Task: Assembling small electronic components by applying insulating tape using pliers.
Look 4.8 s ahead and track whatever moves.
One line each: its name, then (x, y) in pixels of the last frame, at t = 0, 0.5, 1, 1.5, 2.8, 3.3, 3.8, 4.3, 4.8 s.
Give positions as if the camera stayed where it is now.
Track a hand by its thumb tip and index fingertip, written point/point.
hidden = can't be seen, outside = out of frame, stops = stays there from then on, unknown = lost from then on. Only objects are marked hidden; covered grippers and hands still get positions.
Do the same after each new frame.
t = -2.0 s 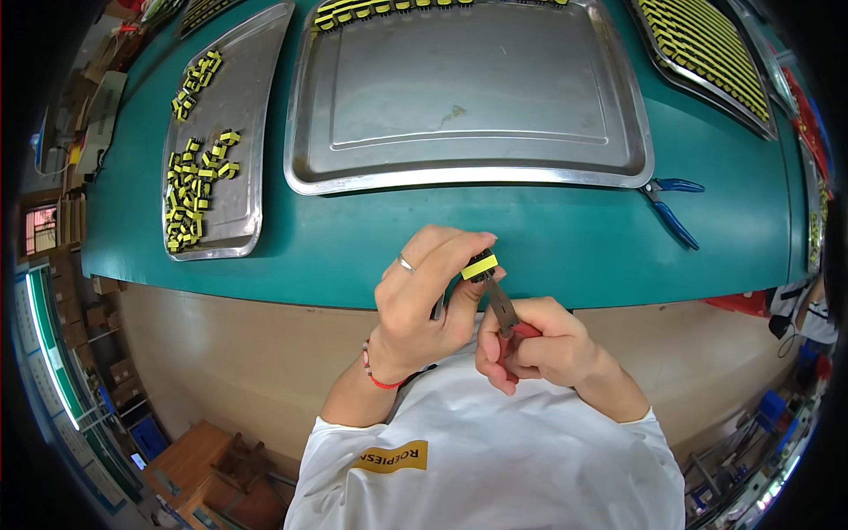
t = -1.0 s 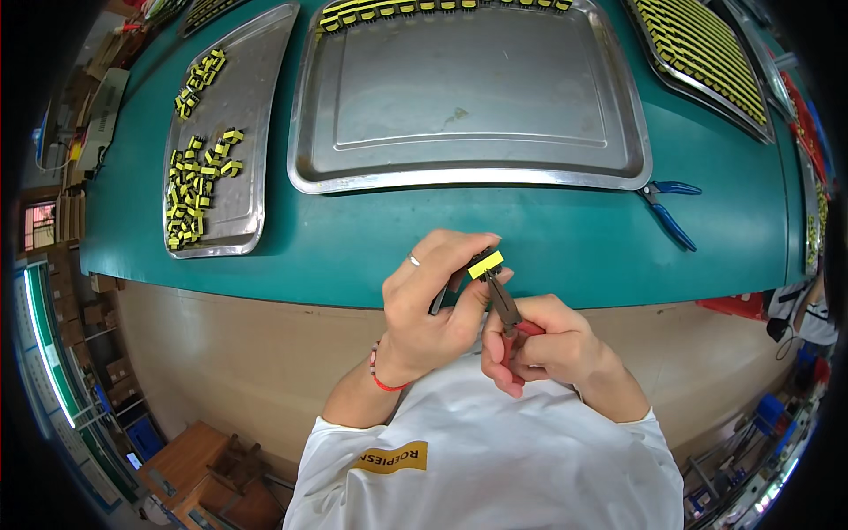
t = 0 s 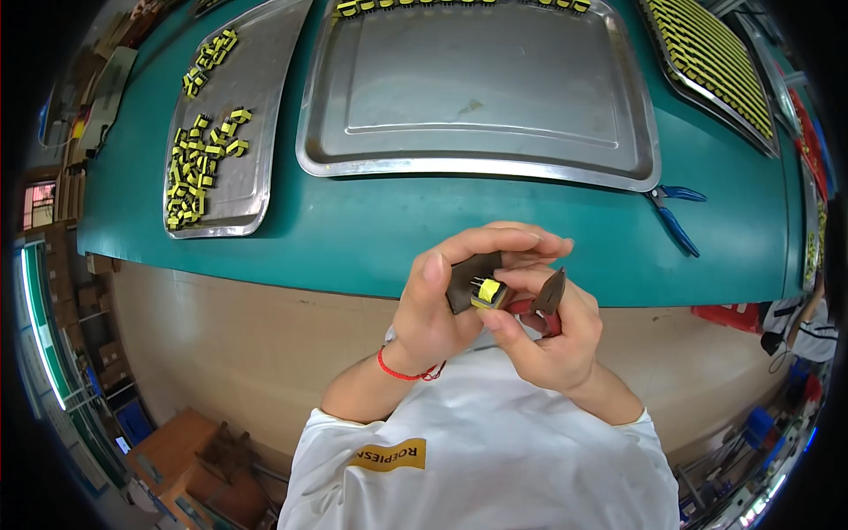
red-handled needle-nose pliers: (546, 306) (552, 306) (568, 289) (569, 288) (564, 294) (559, 347) (610, 30) outside outside
small dark gray plate: (469, 280) (472, 292) (464, 270) (446, 256) (486, 296) (396, 271) hidden hidden hidden
small yellow-taped black transformer: (489, 291) (497, 291) (471, 267) (447, 262) hidden (513, 279) (578, 39) (514, 7) outside
left hand: (409, 252)/(534, 241) (430, 259)/(547, 264) (444, 217)/(512, 202) (462, 240)/(470, 194) (524, 291)/(546, 224) (444, 258)/(457, 248) (218, 48)/(213, 52) (234, 58)/(225, 50) (220, 48)/(222, 44)
right hand: (483, 318)/(499, 275) (491, 313)/(509, 287) (506, 302)/(531, 247) (522, 289)/(528, 255) (497, 313)/(516, 278) (490, 302)/(531, 283) (583, 60)/(594, 42) (518, 19)/(536, 12) (533, 24)/(542, 15)

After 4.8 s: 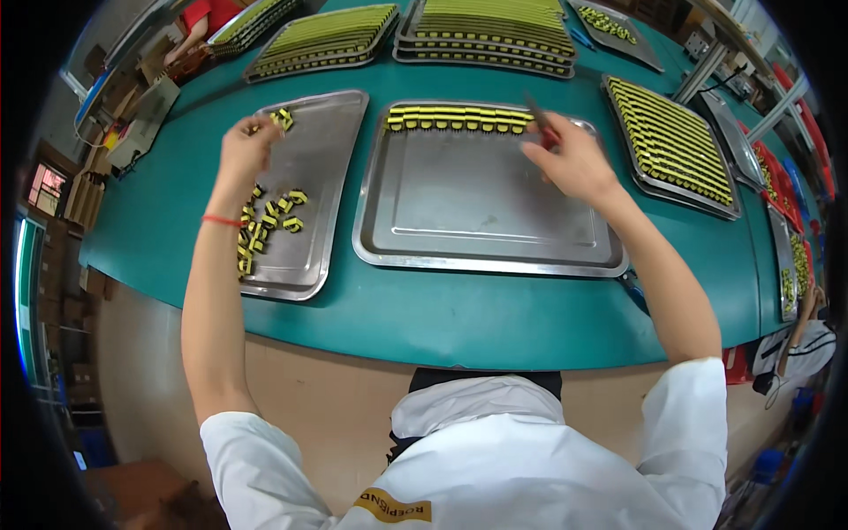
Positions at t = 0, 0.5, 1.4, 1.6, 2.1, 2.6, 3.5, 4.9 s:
red-handled needle-nose pliers: (545, 129) (546, 366) (534, 383) (524, 380) (523, 373) (522, 371) (526, 368) (550, 357)
small dark gray plate: hidden (474, 320) (469, 335) (468, 345) (475, 353) (474, 353) (476, 354) (483, 346)
small yellow-taped black transformer: (252, 129) (506, 306) (496, 317) (496, 325) (504, 327) (504, 327) (508, 330) (510, 333)
left hand: (279, 129)/(278, 125) (494, 305)/(517, 290) (505, 330)/(499, 282) (508, 336)/(501, 305) (504, 335)/(509, 306) (505, 330)/(512, 305) (499, 334)/(516, 307) (522, 336)/(516, 317)
right hand: (530, 151)/(536, 141) (552, 407)/(525, 379) (547, 419)/(509, 397) (545, 414)/(504, 396) (542, 408)/(508, 394) (539, 404)/(511, 393) (547, 399)/(519, 393) (506, 354)/(528, 322)

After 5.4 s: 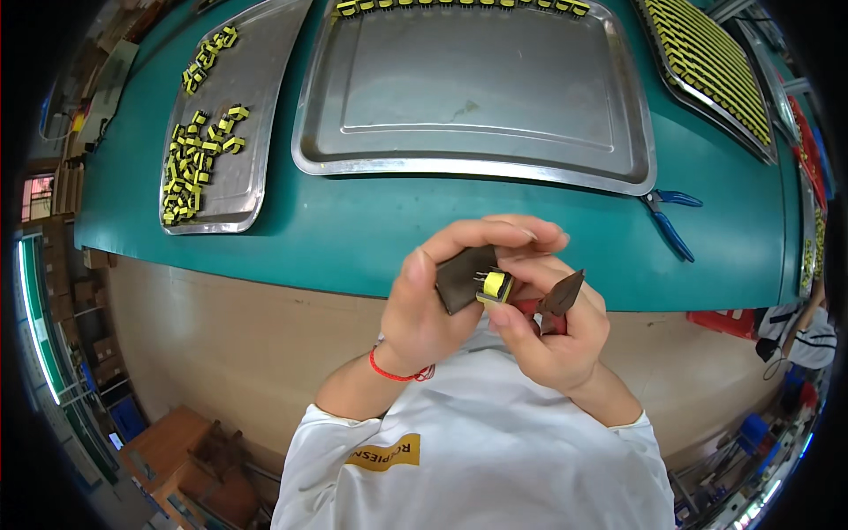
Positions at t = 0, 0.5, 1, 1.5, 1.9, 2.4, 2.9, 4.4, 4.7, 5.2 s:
red-handled needle-nose pliers: (555, 303) (551, 308) (543, 291) (585, 283) (582, 283) (562, 290) (565, 278) outside (571, 36) (553, 217)
small dark gray plate: (464, 277) (474, 283) (481, 269) (471, 265) (466, 262) (472, 283) (509, 289) (382, 258) (301, 220) (317, 215)
small yellow-taped black transformer: (496, 286) (497, 291) (495, 277) (472, 266) (467, 267) (486, 284) hidden outside hidden hidden
small yellow-taped black transformer: (237, 113) (237, 113) (237, 113) (237, 113) (237, 113) (237, 113) (237, 113) (237, 113) (237, 113) (274, 130)
left hand: (386, 244)/(521, 230) (420, 253)/(544, 252) (463, 227)/(545, 230) (490, 239)/(498, 198) (484, 239)/(488, 196) (507, 275)/(517, 221) (535, 303)/(552, 219) (399, 229)/(419, 260) (332, 200)/(331, 220) (271, 102)/(260, 97)
right hand: (491, 312)/(504, 268) (493, 308)/(511, 274) (487, 301)/(507, 265) (536, 282)/(540, 245) (531, 283)/(537, 249) (499, 315)/(510, 262) (514, 310)/(513, 275) (524, 16)/(538, 2) (539, 55)/(551, 42) (520, 239)/(525, 225)

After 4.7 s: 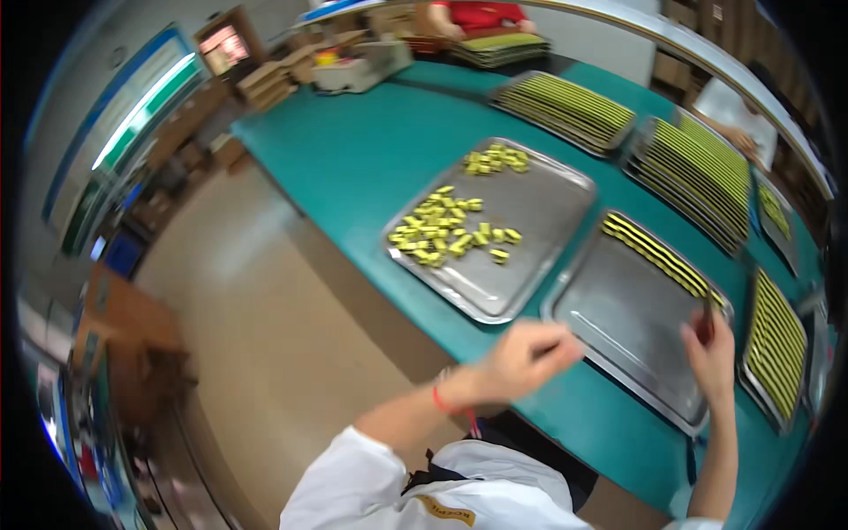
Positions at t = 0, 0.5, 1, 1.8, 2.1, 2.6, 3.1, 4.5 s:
red-handled needle-nose pliers: (706, 325) (642, 424) (623, 451) (591, 469) (595, 469) (589, 478) (595, 476) (620, 465)
small dark gray plate: (543, 350) (558, 355) (574, 360) (576, 422) (581, 427) (582, 427) (583, 425) (619, 428)
small yellow-taped black transformer: (511, 236) (552, 284) (603, 353) (606, 423) (610, 425) (610, 424) (611, 425) (606, 444)
left hand: (576, 354)/(557, 362) (521, 240)/(512, 227) (610, 373)/(615, 347) (601, 429)/(612, 410) (596, 428)/(617, 411) (601, 426)/(622, 412) (609, 432)/(617, 415) (613, 420)/(642, 427)
right hand: (686, 329)/(695, 323) (617, 429)/(623, 422) (612, 457)/(611, 448) (584, 504)/(571, 481) (585, 499)/(579, 483) (585, 505)/(571, 489) (585, 501)/(580, 485) (593, 456)/(615, 439)

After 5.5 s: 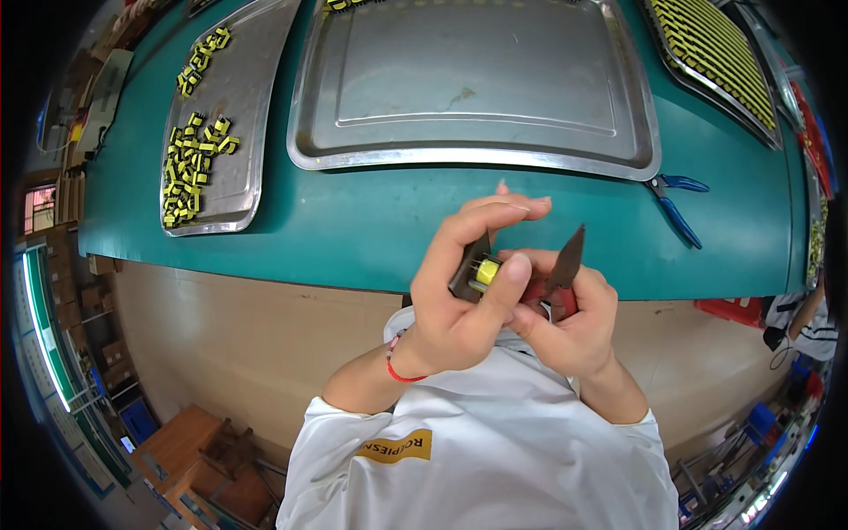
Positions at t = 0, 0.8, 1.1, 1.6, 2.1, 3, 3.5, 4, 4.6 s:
red-handled needle-nose pliers: (560, 280) (540, 263) (660, 127) outside outside (535, 257) (543, 239) (516, 320) (510, 314)
small dark gray plate: (468, 269) (468, 268) (374, 238) (394, 253) (398, 230) (188, 139) (190, 126) (441, 266) (441, 279)
small yellow-taped black transformer: (486, 273) (566, 166) (596, 120) (549, 5) outside stops
small yellow-taped black transformer: (213, 134) (213, 134) (213, 134) (213, 134) (213, 134) (215, 115) (216, 102) (486, 244) (487, 249)
left hand: (503, 260)/(516, 209) (498, 254)/(530, 210) (395, 212)/(414, 204) (447, 236)/(447, 224) (365, 188)/(432, 199) (212, 119)/(202, 102) (222, 97)/(212, 95) (496, 256)/(488, 219) (481, 249)/(491, 216)
right hand: (501, 308)/(504, 256) (490, 285)/(501, 248) (594, 155)/(601, 111) (548, 14)/(562, 6) (556, 11)/outside (499, 264)/(501, 257) (535, 278)/(516, 224) (539, 373)/(490, 341) (534, 364)/(489, 335)

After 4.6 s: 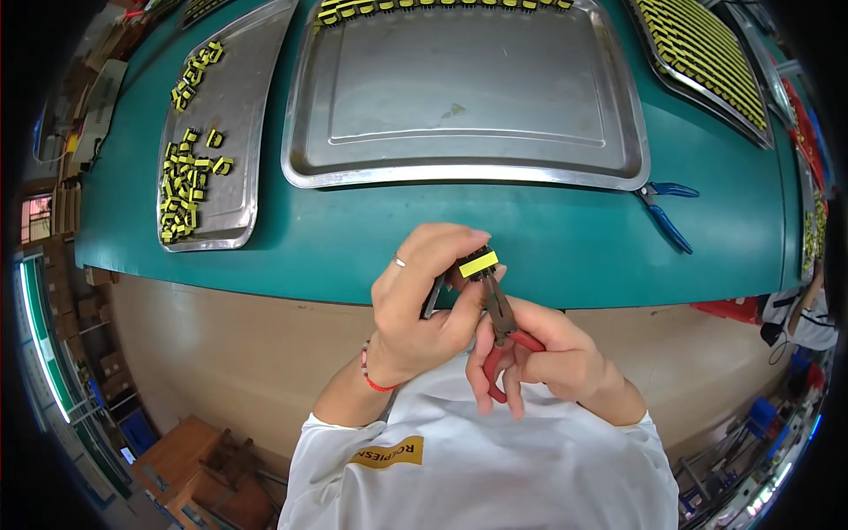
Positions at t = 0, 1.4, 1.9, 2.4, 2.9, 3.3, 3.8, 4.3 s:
red-handled needle-nose pliers: (502, 327) (541, 304) (537, 300) (531, 294) (565, 281) (561, 282) (557, 279) (543, 280)
small dark gray plate: (433, 295) (439, 271) (459, 288) (463, 283) (453, 271) (449, 267) hidden hidden
small yellow-taped black transformer: (478, 264) (488, 297) (487, 294) (480, 288) (455, 274) (467, 277) (481, 281) (494, 285)
left hand: (472, 265)/(481, 233) (360, 232)/(465, 192) (394, 288)/(519, 233) (426, 246)/(516, 218) (472, 245)/(473, 201) (479, 261)/(474, 199) (515, 304)/(531, 221) (506, 290)/(536, 226)
right hand: (527, 375)/(482, 349) (490, 321)/(500, 266) (484, 319)/(495, 279) (479, 308)/(496, 274) (515, 288)/(523, 255) (510, 292)/(517, 257) (500, 316)/(503, 271) (493, 302)/(494, 269)

